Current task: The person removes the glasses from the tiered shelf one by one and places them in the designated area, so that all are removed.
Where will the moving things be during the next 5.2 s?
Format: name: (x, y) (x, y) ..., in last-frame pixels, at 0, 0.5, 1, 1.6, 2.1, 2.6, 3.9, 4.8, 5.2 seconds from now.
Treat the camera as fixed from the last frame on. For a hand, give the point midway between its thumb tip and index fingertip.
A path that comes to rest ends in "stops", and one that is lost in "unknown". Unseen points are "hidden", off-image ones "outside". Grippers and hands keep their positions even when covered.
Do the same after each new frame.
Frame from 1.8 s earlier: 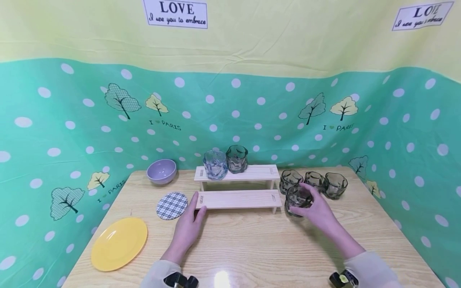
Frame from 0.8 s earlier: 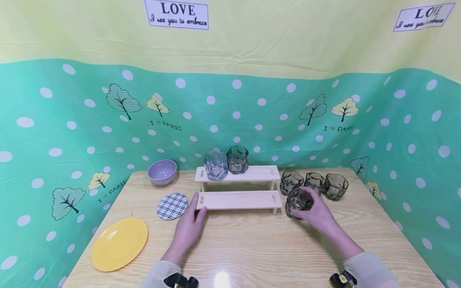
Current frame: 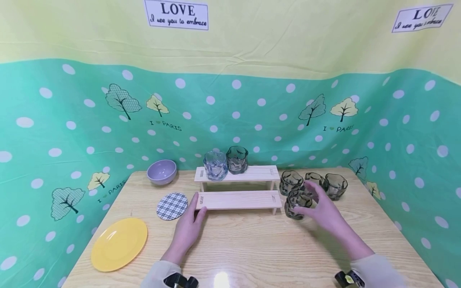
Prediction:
smoky gray faceted glass: (237, 160) (237, 160) (237, 160) (237, 160) (237, 160) (238, 160) (241, 161) (259, 167) (272, 173)
right hand: (299, 195) (290, 179) (264, 168) (247, 159) (240, 155) (235, 154) (235, 157) (254, 164) (267, 170)

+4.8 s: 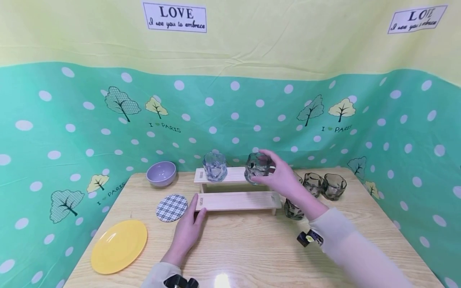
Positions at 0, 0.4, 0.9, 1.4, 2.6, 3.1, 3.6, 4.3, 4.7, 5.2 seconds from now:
smoky gray faceted glass: (258, 168) (271, 174) (293, 180) (316, 184) (326, 198) (324, 202) (322, 204) stops
right hand: (253, 165) (266, 170) (290, 174) (312, 179) (325, 195) (321, 199) (320, 200) (320, 200) (318, 187) (287, 172)

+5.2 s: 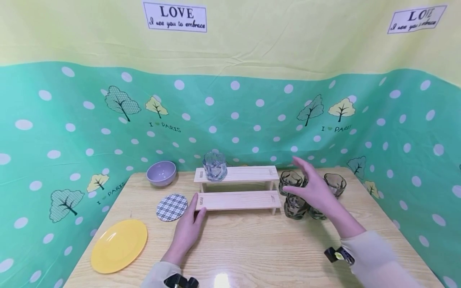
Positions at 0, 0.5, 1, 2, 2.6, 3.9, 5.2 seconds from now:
pale blue faceted glass: (215, 166) (215, 166) (215, 166) (216, 165) (215, 165) (228, 168) (280, 170)
right hand: (287, 172) (252, 168) (229, 163) (212, 162) (210, 162) (223, 165) (277, 167)

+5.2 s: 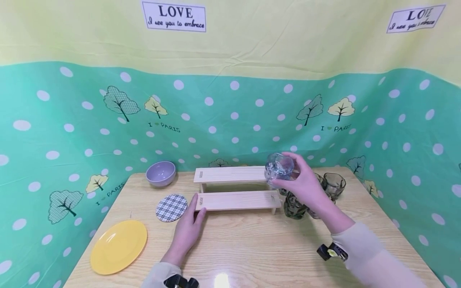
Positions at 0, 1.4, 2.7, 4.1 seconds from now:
pale blue faceted glass: (279, 170) (345, 184) (349, 206) (347, 208)
right hand: (276, 167) (346, 179) (348, 202) (347, 199)

